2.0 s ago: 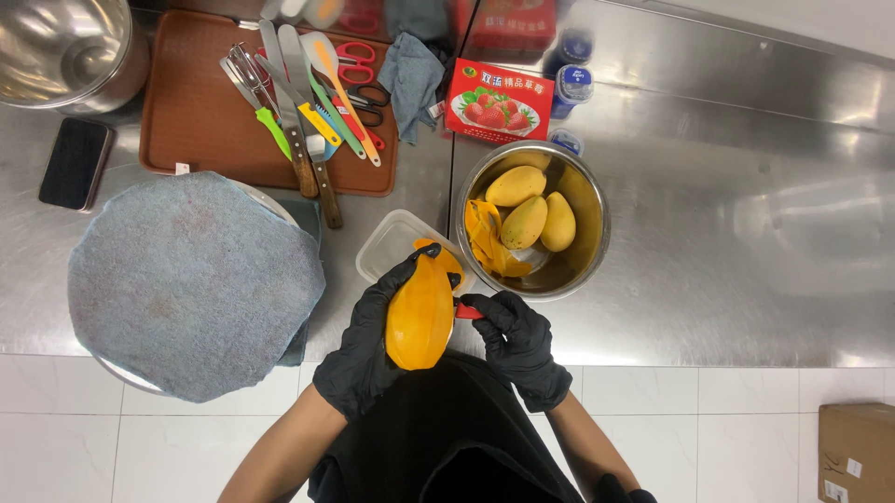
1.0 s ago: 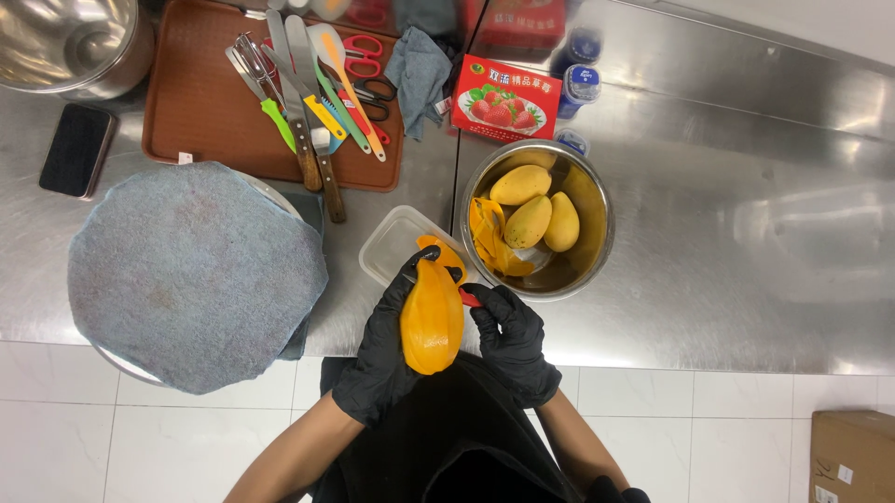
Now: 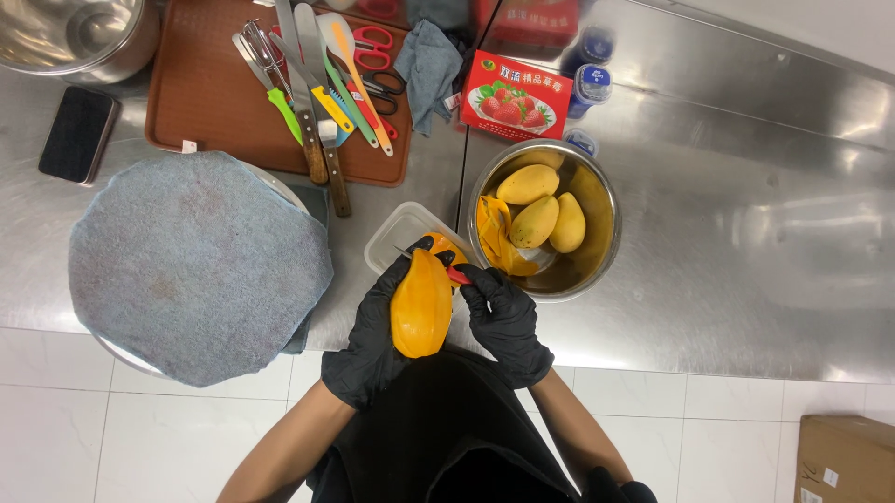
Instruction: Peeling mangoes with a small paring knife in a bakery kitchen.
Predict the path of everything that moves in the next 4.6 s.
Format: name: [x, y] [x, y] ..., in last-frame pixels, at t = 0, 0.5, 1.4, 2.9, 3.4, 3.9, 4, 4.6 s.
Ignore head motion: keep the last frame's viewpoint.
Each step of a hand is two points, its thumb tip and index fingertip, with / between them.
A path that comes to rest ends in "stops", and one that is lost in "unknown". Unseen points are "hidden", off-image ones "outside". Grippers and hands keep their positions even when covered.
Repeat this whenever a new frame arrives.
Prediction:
peeled mango: [421, 305] [414, 317] [390, 276] [437, 282] [436, 300] [443, 310] [444, 311] [434, 313]
red-handled paring knife: [450, 272] [459, 259] [452, 268] [463, 316] [463, 316] [469, 308] [469, 307] [462, 296]
left hand: [402, 263]/[428, 250] [405, 271]/[428, 253] [380, 248]/[387, 226] [423, 250]/[425, 239] [423, 262]/[430, 252] [435, 269]/[443, 259] [438, 271]/[445, 261] [420, 274]/[433, 260]
right hand: [464, 287]/[464, 266] [475, 276]/[474, 254] [465, 289]/[462, 273] [478, 327]/[481, 299] [480, 329]/[482, 300] [480, 319]/[482, 292] [477, 320]/[480, 292] [477, 309]/[477, 280]

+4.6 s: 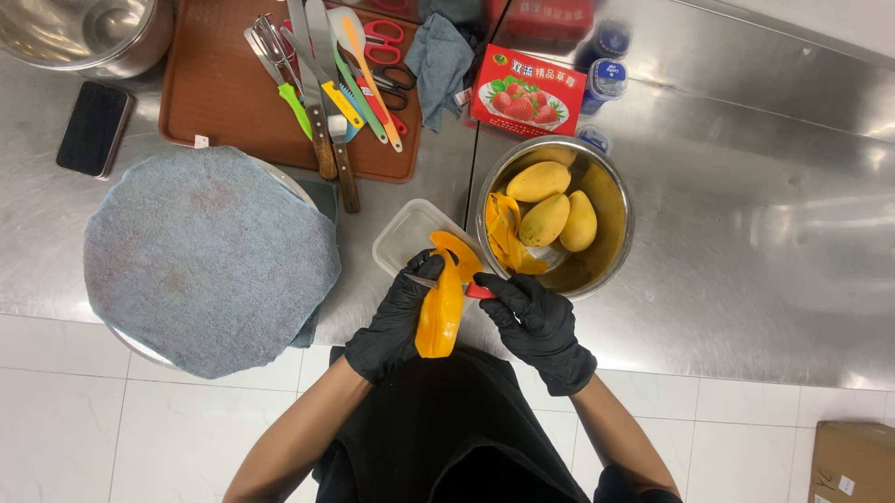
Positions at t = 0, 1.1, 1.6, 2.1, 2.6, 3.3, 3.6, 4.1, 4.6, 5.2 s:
peeled mango: [441, 307] [416, 289] [412, 290] [396, 268] [423, 248] [428, 254] [441, 262] [433, 267] [438, 274] [433, 281]
red-handled paring knife: [468, 291] [451, 255] [452, 251] [469, 269] [463, 310] [471, 314] [465, 313] stops
left hand: [426, 268]/[439, 255] [408, 243]/[433, 238] [387, 240]/[431, 232] [375, 234]/[405, 207] [405, 205]/[426, 202] [409, 206]/[432, 211] [418, 217]/[436, 219] [413, 219]/[437, 228] [420, 225]/[440, 232] [415, 233]/[437, 240]
right hand: [483, 304]/[483, 274] [466, 270]/[459, 256] [467, 265]/[458, 253] [482, 288]/[470, 283] [477, 323]/[478, 294] [486, 327]/[488, 300] [483, 324]/[483, 295] stops

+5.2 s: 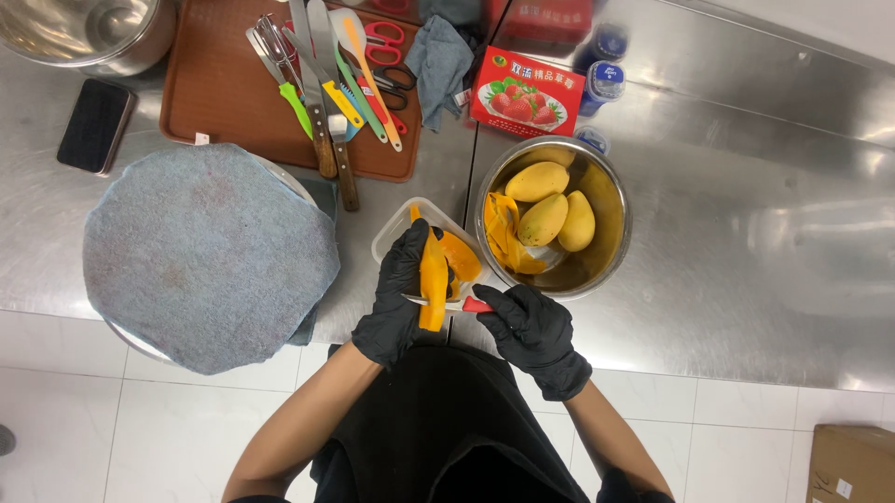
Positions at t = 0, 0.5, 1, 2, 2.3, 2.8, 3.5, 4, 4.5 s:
peeled mango: [434, 278] [432, 287] [437, 294] [436, 301] [437, 305] [430, 294] [415, 276] [405, 275] [491, 245]
red-handled paring knife: [464, 305] [463, 305] [459, 304] [460, 291] [459, 283] [452, 265] [446, 252] [462, 250] [568, 267]
left hand: [416, 230]/[437, 237] [415, 240]/[434, 241] [421, 249]/[436, 243] [416, 251]/[435, 246] [421, 252]/[444, 255] [411, 243]/[438, 252] [394, 239]/[411, 237] [384, 236]/[406, 243] [472, 224]/[473, 209]
right hand: [481, 317]/[479, 287] [481, 317]/[480, 287] [473, 316]/[473, 287] [475, 305]/[475, 277] [475, 298]/[473, 270] [467, 276]/[466, 256] [452, 271]/[450, 253] [459, 269]/[459, 262] [562, 287]/[545, 277]

